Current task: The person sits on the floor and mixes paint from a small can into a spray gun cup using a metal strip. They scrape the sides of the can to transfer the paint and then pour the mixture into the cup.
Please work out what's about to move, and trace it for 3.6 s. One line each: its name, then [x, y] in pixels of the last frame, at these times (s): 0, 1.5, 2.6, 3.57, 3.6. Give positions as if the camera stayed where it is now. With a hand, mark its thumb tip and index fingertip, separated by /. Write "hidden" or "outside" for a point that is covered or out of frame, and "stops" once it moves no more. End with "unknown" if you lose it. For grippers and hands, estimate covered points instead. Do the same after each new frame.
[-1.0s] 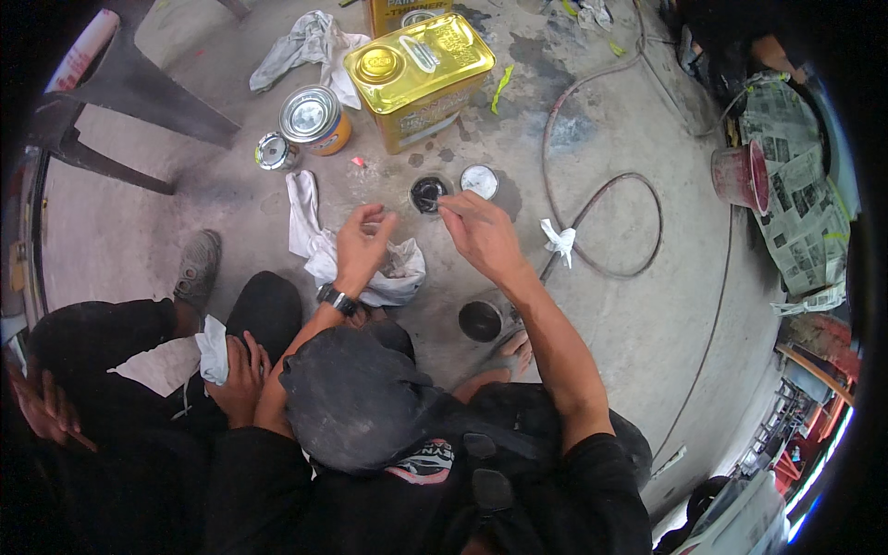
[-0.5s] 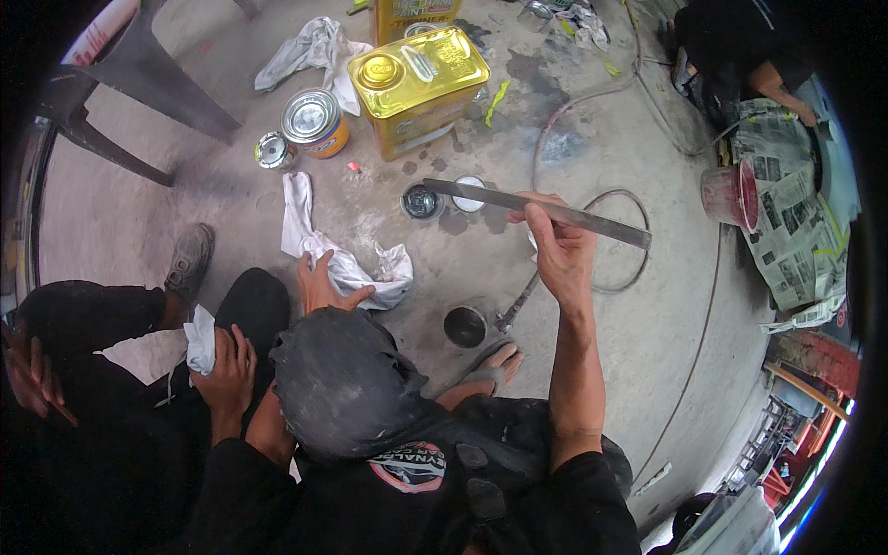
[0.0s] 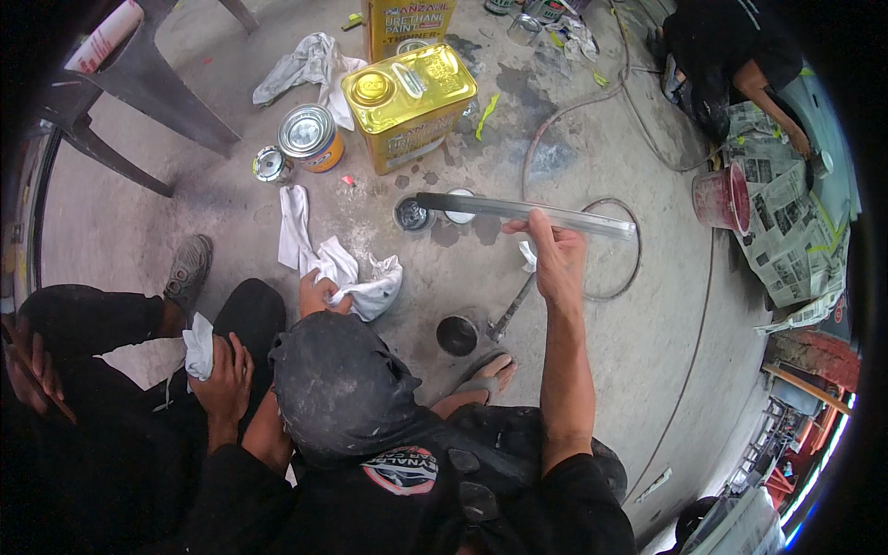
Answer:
long flat metal strip: [527, 212] [395, 269] [452, 213] [302, 145] [302, 141]
white paint-stained wiping rag: [333, 264] [306, 224] [295, 215] [297, 230] [297, 230]
left hand: [344, 300]/[331, 293] [304, 228]/[313, 218] [290, 234]/[284, 232] [299, 134]/[291, 132] [299, 134]/[291, 131]
right hand: [533, 212]/[516, 214] [399, 270]/[374, 275] [458, 213]/[439, 233] [519, 287]/[522, 281] [523, 288]/[527, 282]

